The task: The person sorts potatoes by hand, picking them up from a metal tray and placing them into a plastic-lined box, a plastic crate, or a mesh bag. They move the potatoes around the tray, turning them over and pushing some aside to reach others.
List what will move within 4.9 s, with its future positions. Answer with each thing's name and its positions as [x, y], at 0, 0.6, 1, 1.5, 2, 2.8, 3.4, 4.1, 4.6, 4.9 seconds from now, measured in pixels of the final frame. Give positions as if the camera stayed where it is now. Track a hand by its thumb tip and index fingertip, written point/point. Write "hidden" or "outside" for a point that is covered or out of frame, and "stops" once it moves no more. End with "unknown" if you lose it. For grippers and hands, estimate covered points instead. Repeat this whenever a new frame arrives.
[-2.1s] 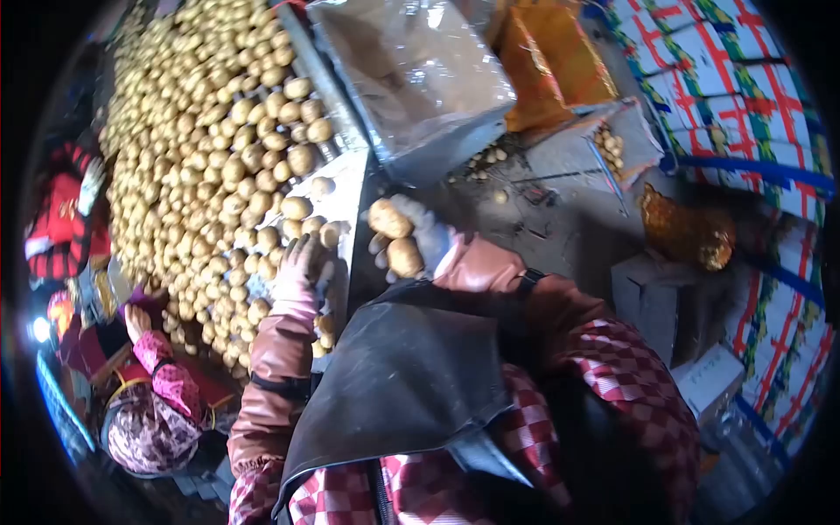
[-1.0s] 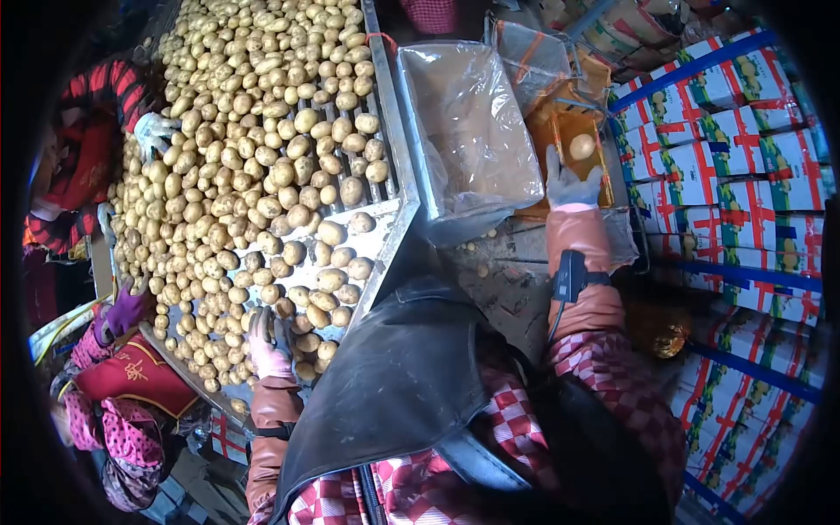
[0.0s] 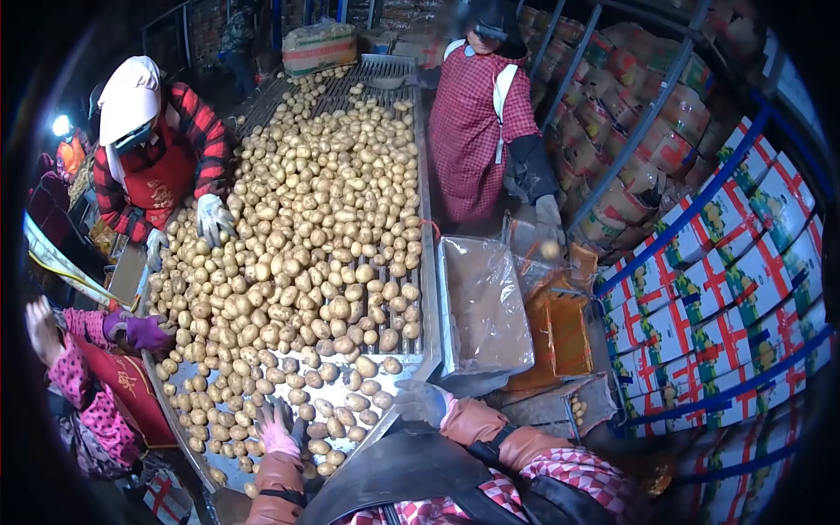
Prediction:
left hand: [307, 425]/[284, 401] [308, 423]/[285, 402] [326, 434]/[302, 410] [322, 443]/[305, 422] [333, 445]/[311, 422] [345, 463]/[329, 442] [344, 469]/[321, 441] [351, 474]/[324, 454] [351, 477]/[327, 460] [338, 468]/[308, 442]
right hand: [413, 383]/[398, 383] [406, 383]/[399, 385] [406, 381]/[400, 385] [378, 377]/[363, 376] [359, 364]/[348, 371] [461, 391]/[452, 385] [517, 453]/[509, 451] [527, 462]/[520, 462] [538, 457]/[533, 458] [573, 344]/[559, 361]

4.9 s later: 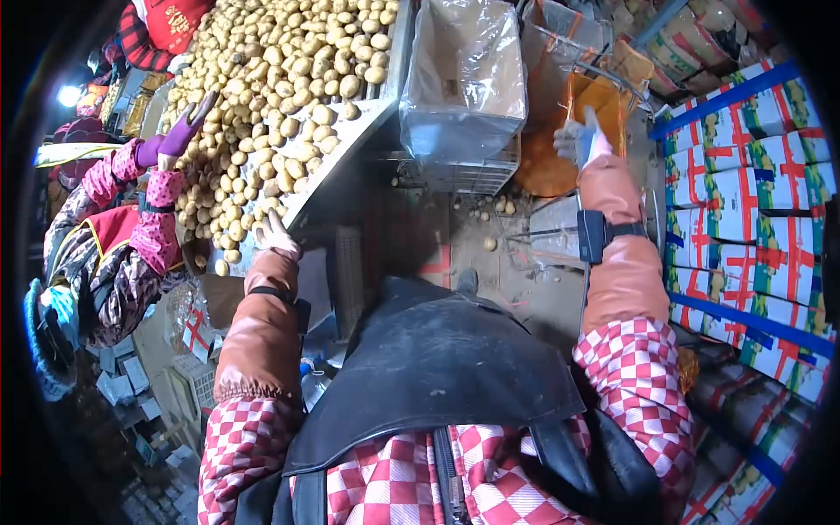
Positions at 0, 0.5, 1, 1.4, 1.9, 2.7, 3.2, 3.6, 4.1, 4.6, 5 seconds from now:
left hand: [301, 240]/[272, 210] [292, 236]/[273, 210] [286, 240]/[274, 230] [295, 237]/[285, 229] [314, 244]/[282, 209] [299, 233]/[290, 207] [257, 208]/[232, 195] [266, 220]/[254, 217] [249, 212]/[238, 206] [261, 227]/[244, 212] [267, 212]/[259, 195]
right hand: [584, 110]/[565, 130] [513, 257]/[507, 270] [511, 199]/[503, 214] outside [469, 148]/[467, 149] [411, 203]/[415, 202] [354, 123]/[349, 133] [325, 130]/[336, 141] [311, 127]/[314, 123] [307, 132]/[303, 129] [305, 141]/[305, 131]

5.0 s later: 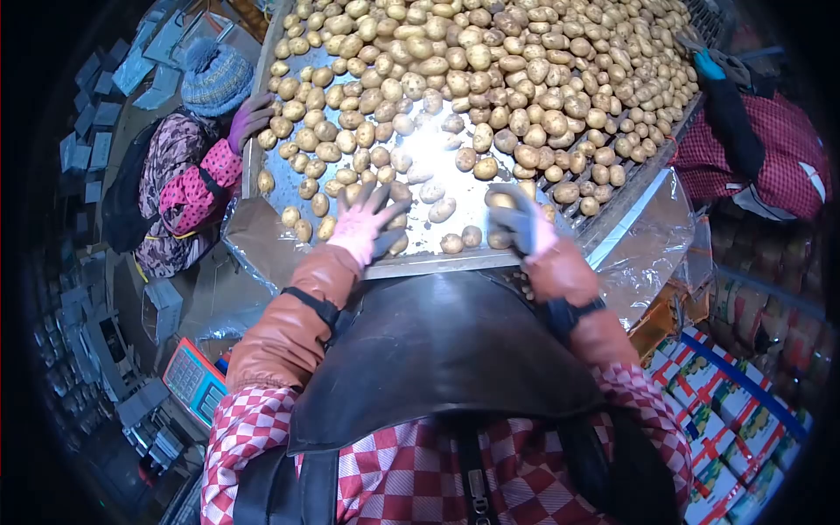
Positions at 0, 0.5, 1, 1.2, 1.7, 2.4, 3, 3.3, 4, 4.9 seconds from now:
left hand: [402, 229]/[405, 200] [412, 174]/[399, 141] [395, 228]/[403, 195] [421, 216]/[421, 190] [386, 202]/[378, 173] [404, 216]/[393, 181] [403, 215]/[397, 180] [374, 218]/[368, 189] [327, 182]/[322, 161] [316, 132]/[313, 117]
right hand: [505, 216]/[505, 190] [570, 137]/[583, 116] [647, 224]/[629, 219] [643, 249]/[625, 239] [495, 215]/[499, 191] [545, 142]/[556, 137] [647, 265]/[663, 256] [586, 210]/[576, 212] [463, 189]/[466, 166] [433, 198]/[430, 190]

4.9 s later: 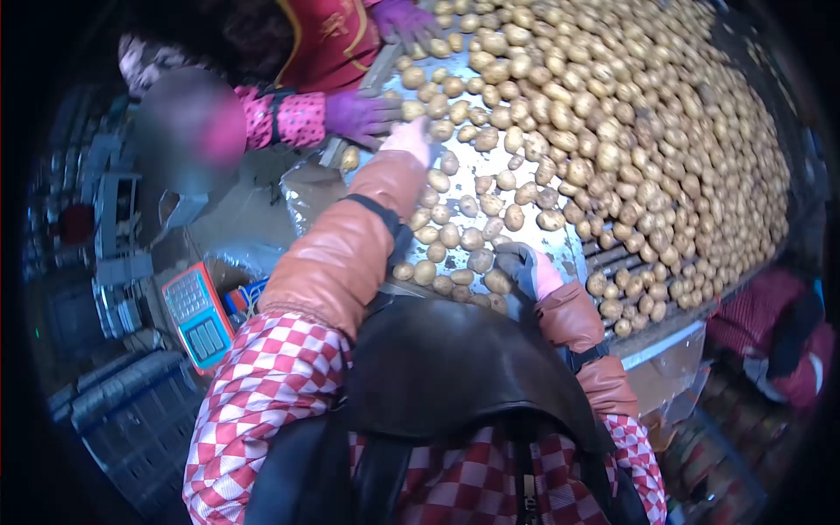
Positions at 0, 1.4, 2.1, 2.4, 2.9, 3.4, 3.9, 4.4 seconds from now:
yellow potato: hidden hidden hidden hidden [546, 245] [624, 383] hidden hidden
left hand: [426, 140]/[429, 120] [403, 244]/[403, 232] [438, 274]/[445, 250] [434, 275]/[442, 254] [430, 203]/[415, 170] [494, 251]/[503, 227] [458, 277]/[473, 256] [416, 259]/[422, 242]
right hand: [504, 261]/[503, 250] [557, 199]/[560, 183] [507, 179]/[491, 151] [510, 191]/[513, 172] [541, 250]/[550, 227] [651, 380]/[650, 373] [513, 302]/[525, 283] [525, 210]/[519, 187]

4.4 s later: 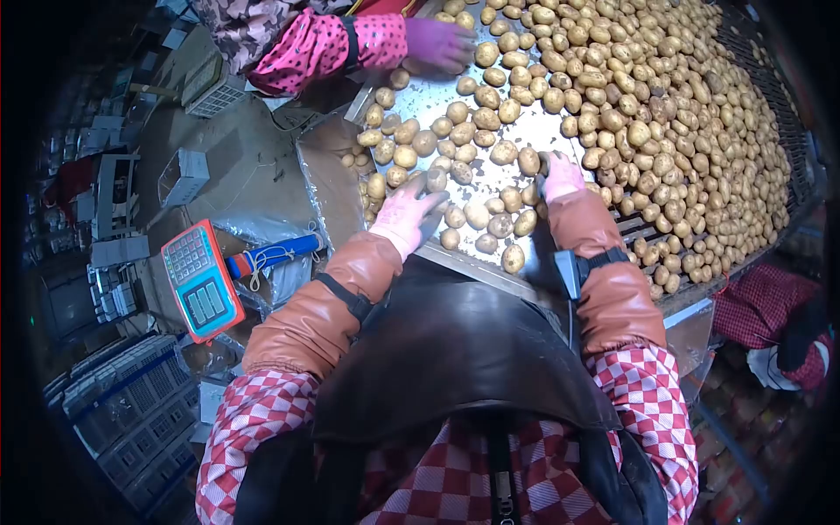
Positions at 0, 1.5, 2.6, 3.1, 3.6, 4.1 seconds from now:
left hand: [442, 215]/[450, 197] [425, 201]/[428, 175] [522, 196]/[529, 178] [540, 194]/[534, 195] [520, 135]/[521, 98] [438, 166]/[440, 152]
right hand: [548, 174]/[543, 153] [528, 207]/[554, 180] [521, 234]/[533, 198] [534, 215]/[551, 175] [554, 214]/[562, 193] [567, 235]/[584, 217]

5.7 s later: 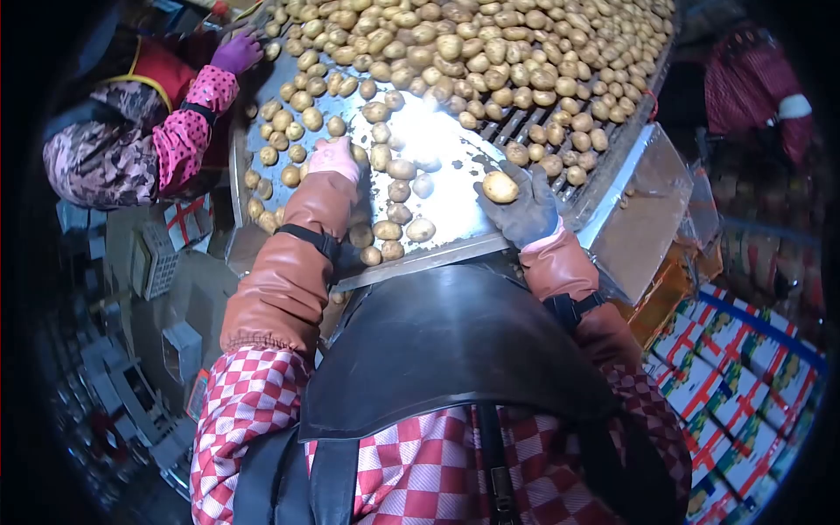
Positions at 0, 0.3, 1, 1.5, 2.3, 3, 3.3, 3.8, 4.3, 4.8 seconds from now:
oval yellow potato: [499, 186] [524, 192] hidden hidden hidden hidden hidden hidden hidden hidden
left hand: [353, 161]/[351, 139] [359, 149]/[340, 128] [537, 183]/[537, 165] [358, 230]/[340, 206] [358, 218]/[350, 197] [367, 134]/[366, 120] [369, 129]/[361, 123] [366, 142]/[350, 123] [382, 219]/[379, 203] [374, 182]/[372, 172]
right hand: [548, 166]/[502, 162] [545, 186]/[528, 172] [619, 269]/[622, 256] [594, 243]/[603, 240] [429, 151]/[429, 119] [454, 187]/[458, 154] [460, 167]/[458, 153] [509, 167]/[498, 159] [530, 164]/[531, 151] [427, 161]/[423, 146]

